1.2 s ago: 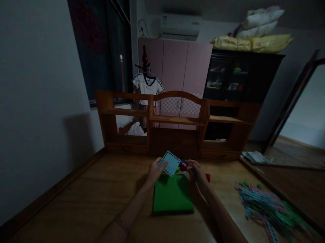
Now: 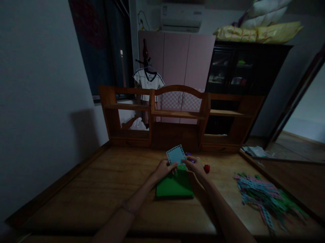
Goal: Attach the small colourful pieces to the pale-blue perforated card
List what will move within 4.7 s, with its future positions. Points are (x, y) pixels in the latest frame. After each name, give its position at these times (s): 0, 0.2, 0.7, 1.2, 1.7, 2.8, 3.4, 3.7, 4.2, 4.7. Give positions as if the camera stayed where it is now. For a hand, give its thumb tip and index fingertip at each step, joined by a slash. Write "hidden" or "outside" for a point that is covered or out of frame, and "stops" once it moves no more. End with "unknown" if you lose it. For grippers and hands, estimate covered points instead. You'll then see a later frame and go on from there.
pale-blue perforated card: (176, 155) (176, 156) (177, 156) (177, 158) (177, 157) (175, 156) (171, 152) stops
small purple toy piece: hidden hidden (191, 161) (193, 160) hidden (194, 163) (192, 156) (189, 155) (186, 155) (185, 156)
left hand: (177, 163)/(177, 169) (178, 164)/(177, 169) (178, 164)/(177, 169) (178, 165)/(177, 169) (178, 165)/(177, 169) (177, 164)/(176, 168) (174, 159)/(174, 164) stops
right hand: (184, 160)/(184, 161) (184, 160)/(184, 161) (184, 161)/(184, 162) (187, 159)/(186, 160) (184, 163)/(184, 162) (194, 154)/(187, 156) (196, 154)/(191, 149) (193, 154)/(190, 150) (187, 158)/(186, 154) (185, 161)/(183, 158)

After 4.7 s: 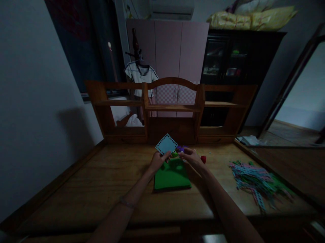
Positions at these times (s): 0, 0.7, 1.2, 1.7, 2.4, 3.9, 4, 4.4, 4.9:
pale-blue perforated card: (167, 145) (170, 148) (170, 149) (171, 149) stops
small purple toy piece: (181, 149) (180, 152) (179, 153) (179, 153) (179, 154) hidden (177, 155) stops
left hand: (170, 152)/(171, 156) (173, 155)/(172, 155) (173, 156)/(172, 156) stops

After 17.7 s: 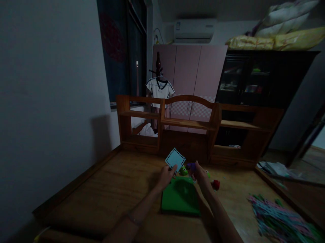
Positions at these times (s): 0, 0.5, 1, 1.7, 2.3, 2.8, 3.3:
small purple toy piece: (192, 167) (191, 170) (189, 170) stops
right hand: (196, 165)/(191, 171) (193, 166)/(191, 171) (191, 167)/(190, 176) (191, 169)/(189, 175) stops

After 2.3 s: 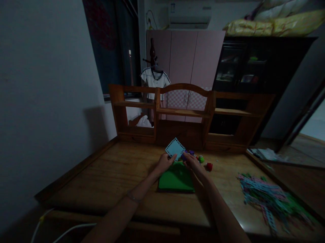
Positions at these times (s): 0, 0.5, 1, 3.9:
pale-blue perforated card: (175, 149) (175, 149) (175, 149) (180, 154)
right hand: (185, 154)/(184, 159) (185, 153)/(183, 159) (185, 153)/(183, 160) (182, 161)/(182, 162)

